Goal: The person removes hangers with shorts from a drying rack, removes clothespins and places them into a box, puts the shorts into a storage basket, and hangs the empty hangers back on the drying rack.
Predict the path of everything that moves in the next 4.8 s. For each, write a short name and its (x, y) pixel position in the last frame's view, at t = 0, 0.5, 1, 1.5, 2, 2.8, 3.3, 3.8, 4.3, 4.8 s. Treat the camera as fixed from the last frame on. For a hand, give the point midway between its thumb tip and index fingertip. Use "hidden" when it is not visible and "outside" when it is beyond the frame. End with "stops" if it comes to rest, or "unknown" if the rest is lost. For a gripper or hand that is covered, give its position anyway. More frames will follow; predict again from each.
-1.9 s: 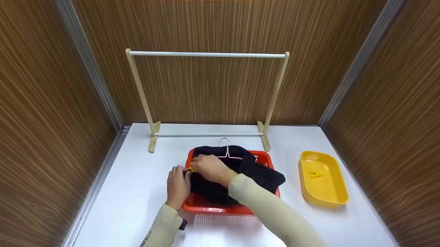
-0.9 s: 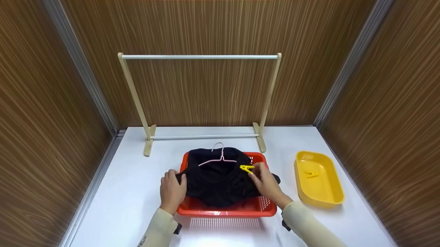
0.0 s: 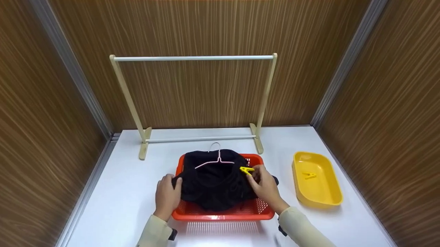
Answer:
yellow clothespin: (247, 170) (249, 172) (249, 172) (249, 172) (248, 172) (248, 172) (253, 167) (308, 162) (305, 185) (305, 185)
right hand: (254, 170) (256, 170) (256, 170) (257, 169) (256, 169) (257, 169) (264, 164) (313, 156) (320, 159) (284, 156)

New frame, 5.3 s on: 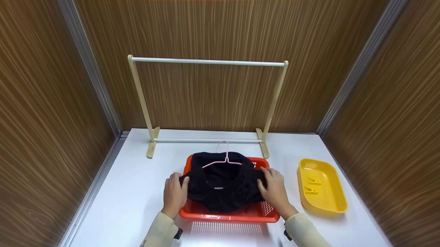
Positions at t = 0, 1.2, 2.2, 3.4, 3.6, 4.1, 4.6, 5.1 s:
right hand: (263, 172) (265, 173) (250, 176) (264, 177) (267, 177) (272, 177) (280, 178) (283, 174)

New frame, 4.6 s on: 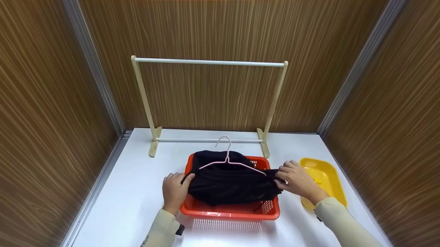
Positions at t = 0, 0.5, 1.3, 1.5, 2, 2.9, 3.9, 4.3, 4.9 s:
right hand: (279, 177) (282, 173) (281, 176) (280, 177) (276, 179) (282, 174) (264, 174) stops

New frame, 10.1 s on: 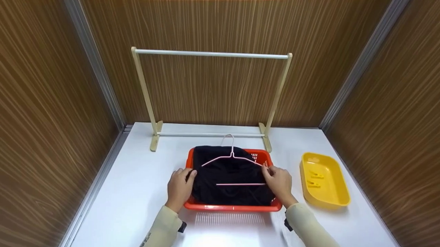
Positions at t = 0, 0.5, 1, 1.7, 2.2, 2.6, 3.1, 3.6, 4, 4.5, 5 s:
pink wire hanger: (231, 169) (234, 168) (243, 167) (264, 150) (236, 151) (230, 160) stops
right hand: (269, 170) (272, 168) (282, 167) (302, 164) (273, 161) (268, 164) stops

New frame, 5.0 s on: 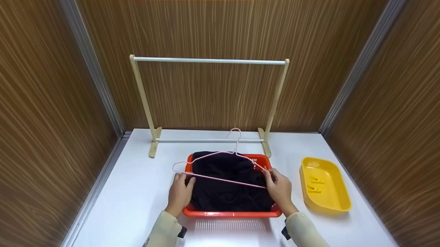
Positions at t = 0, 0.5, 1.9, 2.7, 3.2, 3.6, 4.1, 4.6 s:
pink wire hanger: (230, 167) (231, 165) (246, 152) (258, 130) (263, 110) (264, 93) (262, 82) (253, 85)
right hand: (268, 171) (270, 170) (286, 164) (300, 151) (305, 125) (307, 105) (302, 89) (292, 88)

